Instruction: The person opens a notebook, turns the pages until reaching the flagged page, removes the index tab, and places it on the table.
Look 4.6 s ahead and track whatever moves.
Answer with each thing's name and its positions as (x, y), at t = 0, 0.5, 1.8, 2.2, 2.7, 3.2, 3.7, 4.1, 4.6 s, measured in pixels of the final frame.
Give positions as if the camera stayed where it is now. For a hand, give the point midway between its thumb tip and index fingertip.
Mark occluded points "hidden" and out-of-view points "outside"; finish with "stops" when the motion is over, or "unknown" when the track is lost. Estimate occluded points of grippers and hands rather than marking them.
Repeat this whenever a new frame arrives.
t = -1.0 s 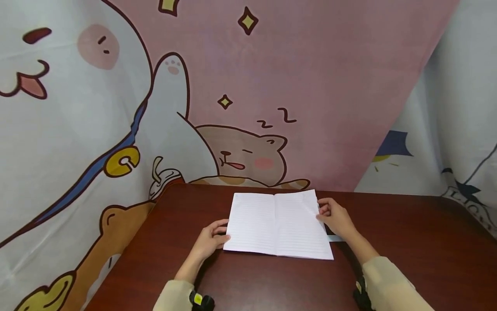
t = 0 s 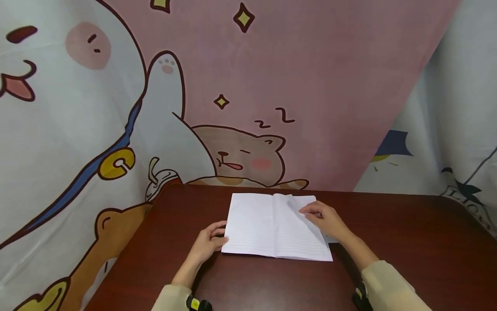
right hand: (309, 215) (308, 215) (299, 214) (296, 215) (291, 215) (285, 215) (279, 221) stops

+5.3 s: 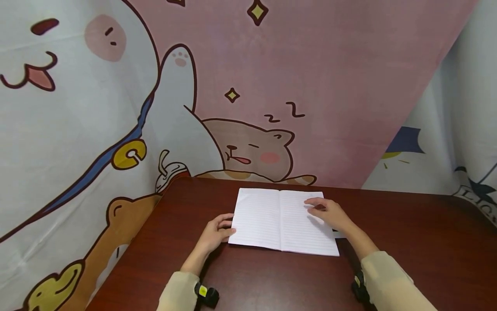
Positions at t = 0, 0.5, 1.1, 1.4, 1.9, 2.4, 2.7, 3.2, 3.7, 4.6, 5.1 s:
right hand: (312, 207) (326, 206) (327, 205) (327, 205) (327, 205) (329, 201) (328, 203) (327, 202) (321, 203) (317, 205) (314, 207)

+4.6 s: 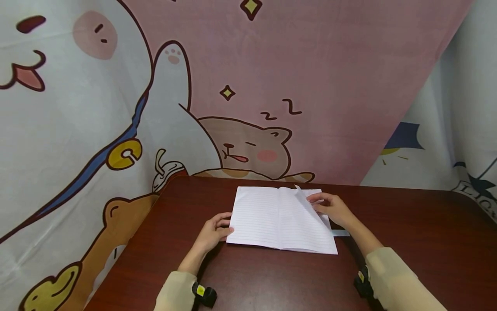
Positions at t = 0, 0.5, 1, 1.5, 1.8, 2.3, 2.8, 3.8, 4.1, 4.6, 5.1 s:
right hand: (315, 203) (312, 205) (310, 205) (306, 208) (303, 207) (299, 208) (298, 208) (293, 209) (292, 207) (289, 209) (286, 208)

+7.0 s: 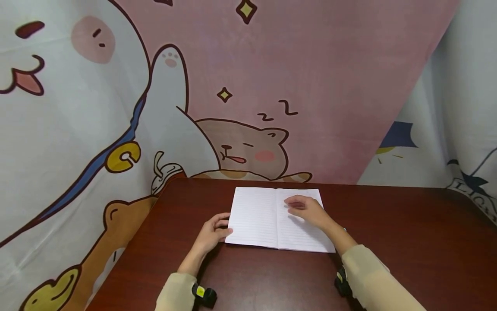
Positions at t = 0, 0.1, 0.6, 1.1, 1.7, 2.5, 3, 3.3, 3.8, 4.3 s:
right hand: (292, 207) (295, 206) (312, 200) (323, 200) (323, 202) (323, 201) (322, 200) (324, 196) (315, 200) (312, 201)

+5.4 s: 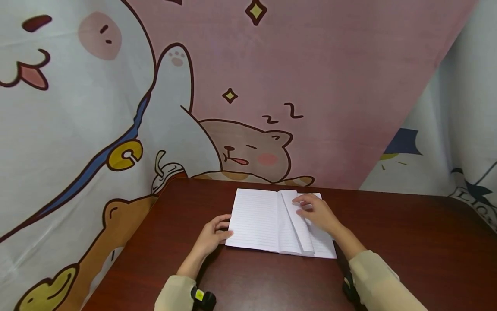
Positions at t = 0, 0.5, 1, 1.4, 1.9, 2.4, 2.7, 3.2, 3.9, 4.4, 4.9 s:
right hand: (301, 207) (299, 212) (296, 211) (293, 210) (289, 210) (285, 211) (281, 213) (280, 216) (282, 216) (289, 212) (297, 211)

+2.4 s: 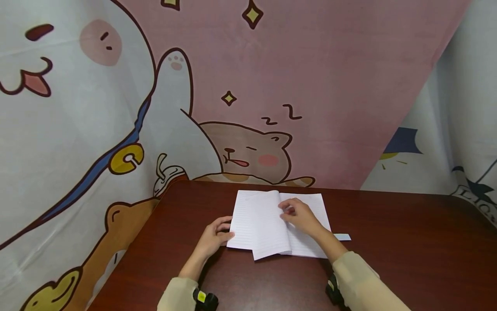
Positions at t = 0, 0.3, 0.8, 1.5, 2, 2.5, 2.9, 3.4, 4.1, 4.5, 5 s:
right hand: (286, 212) (282, 214) (280, 217) (282, 216) (289, 213) (298, 212) (302, 210) (311, 209) (318, 207) (320, 207) (323, 209)

